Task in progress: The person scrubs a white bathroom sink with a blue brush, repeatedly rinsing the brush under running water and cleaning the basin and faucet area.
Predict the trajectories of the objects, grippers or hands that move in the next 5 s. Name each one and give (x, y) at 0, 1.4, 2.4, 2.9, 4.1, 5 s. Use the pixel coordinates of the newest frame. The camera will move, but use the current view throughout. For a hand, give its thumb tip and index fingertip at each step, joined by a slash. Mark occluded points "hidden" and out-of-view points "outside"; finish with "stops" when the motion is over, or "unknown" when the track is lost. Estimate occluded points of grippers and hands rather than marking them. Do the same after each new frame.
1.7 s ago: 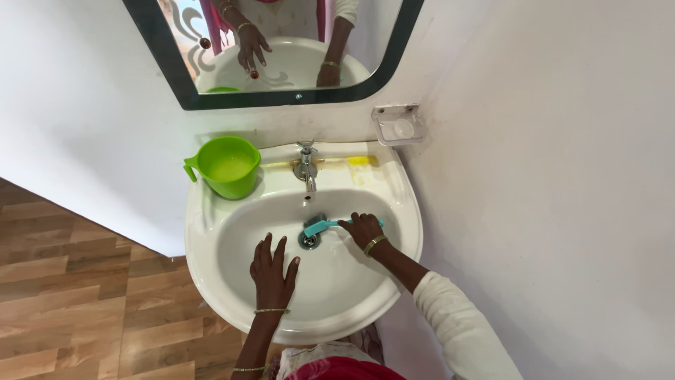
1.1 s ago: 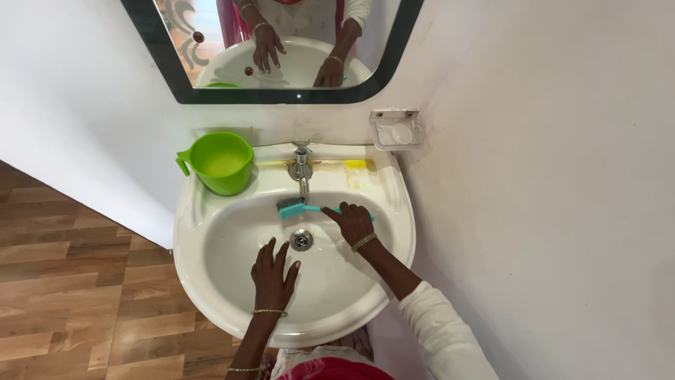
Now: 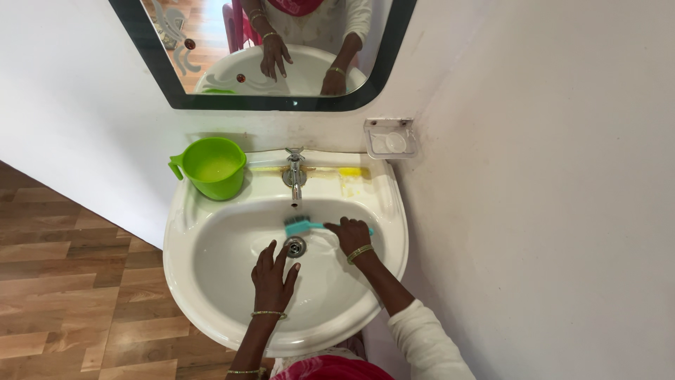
blue scrub brush: (324, 226) (279, 219) (344, 211) (355, 210) (366, 183) (354, 192)
left hand: (297, 264)/(286, 244) (248, 281)/(235, 262) (250, 261)/(253, 244) (276, 261)/(280, 246) (279, 264)/(282, 249) (290, 235)/(295, 222)
right hand: (342, 229)/(327, 221) (293, 242)/(289, 222) (357, 226)/(355, 211) (362, 228)/(360, 216) (369, 199)/(372, 195) (368, 203)/(369, 196)

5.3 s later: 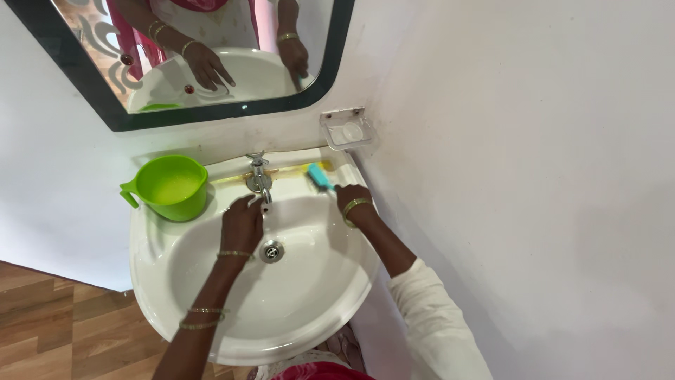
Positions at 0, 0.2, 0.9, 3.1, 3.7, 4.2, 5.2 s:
left hand: (259, 210)/(263, 198) (255, 173)/(259, 155) (244, 163)/(245, 159) (281, 197)/(283, 192) (257, 221)/(264, 213) (276, 208)/(279, 201) (268, 146)/(262, 147)

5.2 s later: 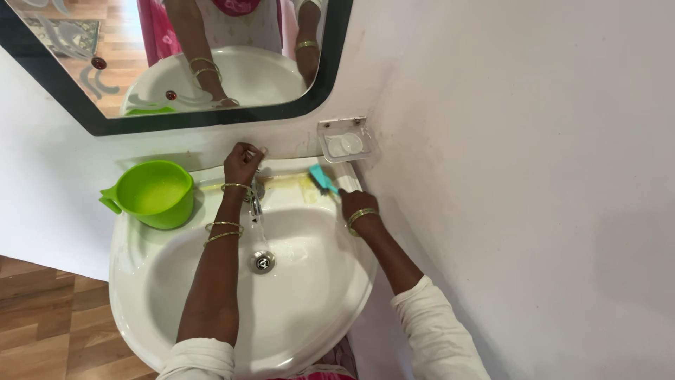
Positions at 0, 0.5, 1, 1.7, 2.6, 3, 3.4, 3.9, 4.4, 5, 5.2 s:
blue scrub brush: (335, 191) (343, 187) (347, 200) (306, 193) (315, 198) (326, 195) (335, 213) (295, 224) (310, 220) (289, 225) (279, 219)
left hand: (262, 149)/(255, 150) (256, 162)/(256, 149) (260, 227)/(248, 204) (262, 277)/(264, 260) (265, 289)/(267, 274) (261, 288)/(263, 274) (251, 293)/(252, 280) (242, 278)/(244, 264) (240, 201)/(244, 183) (253, 166)/(252, 169) (252, 164)/(251, 166)
right hand: (347, 200)/(340, 190) (348, 202)/(343, 191) (359, 207)/(358, 198) (322, 203)/(324, 201) (328, 211)/(325, 201) (331, 211)/(328, 197) (337, 235)/(336, 215) (314, 241)/(310, 221) (317, 227)/(308, 221) (302, 232)/(287, 223) (299, 227)/(283, 218)

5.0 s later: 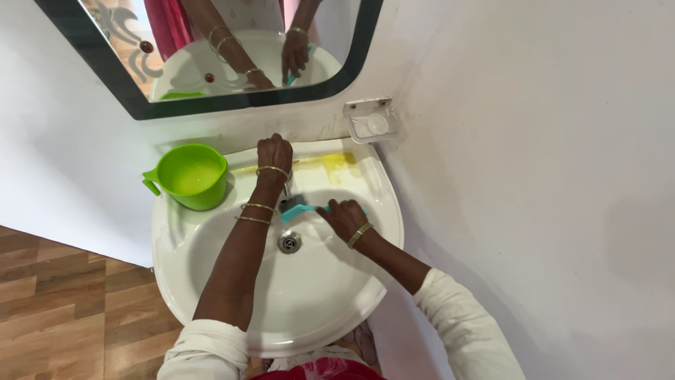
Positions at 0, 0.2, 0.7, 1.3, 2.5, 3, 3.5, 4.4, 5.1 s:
blue scrub brush: (317, 209) (309, 203) (349, 208) (338, 229) (292, 256) (291, 253) (275, 266) (341, 248) (313, 268)
left hand: (281, 153)/(280, 156) (280, 151)/(279, 153) (281, 153)/(284, 149) (269, 168)/(281, 146) (272, 260)/(268, 241) (277, 271)/(272, 253) (291, 279)/(285, 262) (319, 287)/(308, 270) (329, 286)/(317, 271)
right hand: (330, 215)/(316, 207) (327, 210)/(312, 202) (351, 211)/(339, 206) (350, 242)/(340, 228) (307, 270)/(302, 256) (309, 267)/(308, 257) (302, 275)/(293, 263) (352, 250)/(340, 245) (337, 262)/(326, 257)

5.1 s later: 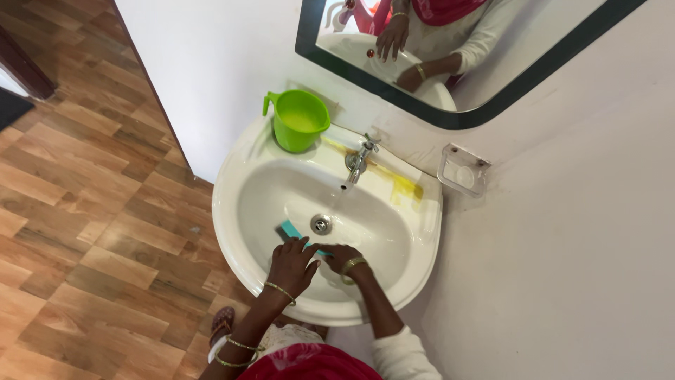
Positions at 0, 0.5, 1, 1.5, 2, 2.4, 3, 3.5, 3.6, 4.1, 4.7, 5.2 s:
blue scrub brush: (310, 246) (293, 245) (332, 233) (337, 232) (336, 228) (333, 241) (342, 240) (301, 220) (297, 221) (280, 199) (305, 164) (357, 194)
left hand: (316, 263)/(317, 244) (318, 269)/(321, 250) (308, 264)/(311, 246) (286, 260)/(290, 243) (279, 257)/(285, 241) (275, 252)/(281, 235) (279, 252)/(287, 238) (297, 234)/(298, 212) (289, 232)/(292, 212) (259, 203)/(273, 192) (297, 164)/(296, 162) (345, 186)/(345, 183)
right hand: (332, 256)/(325, 246) (322, 259)/(316, 251) (344, 245)/(338, 236) (341, 246)/(337, 234) (342, 238)/(338, 234) (343, 247)/(338, 241) (346, 256)/(347, 242) (281, 239)/(314, 228) (273, 235)/(309, 225) (285, 247)/(291, 231) (291, 247)/(293, 230) (291, 262)/(289, 249)

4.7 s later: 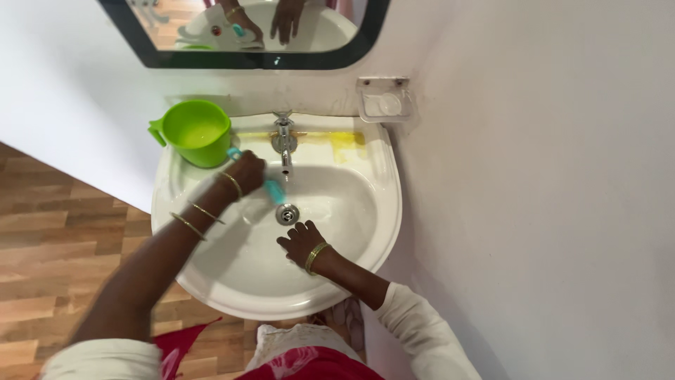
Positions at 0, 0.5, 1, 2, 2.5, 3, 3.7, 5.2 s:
blue scrub brush: (258, 176) (323, 173) (246, 202) (215, 239) (234, 252) (338, 237) (316, 204) (257, 230)
left hand: (250, 180)/(248, 179) (309, 173)/(307, 170) (237, 207)/(237, 194) (259, 274)/(254, 272) (248, 279)/(249, 270) (334, 259)/(334, 256) (315, 218)/(314, 209) (270, 243)/(267, 240)
right hand: (289, 260)/(283, 243) (298, 271)/(290, 260) (301, 227)/(305, 193) (323, 199)/(331, 169) (323, 200)/(328, 172) (331, 184)/(343, 155) (335, 193)/(343, 165) (327, 209)/(328, 184)

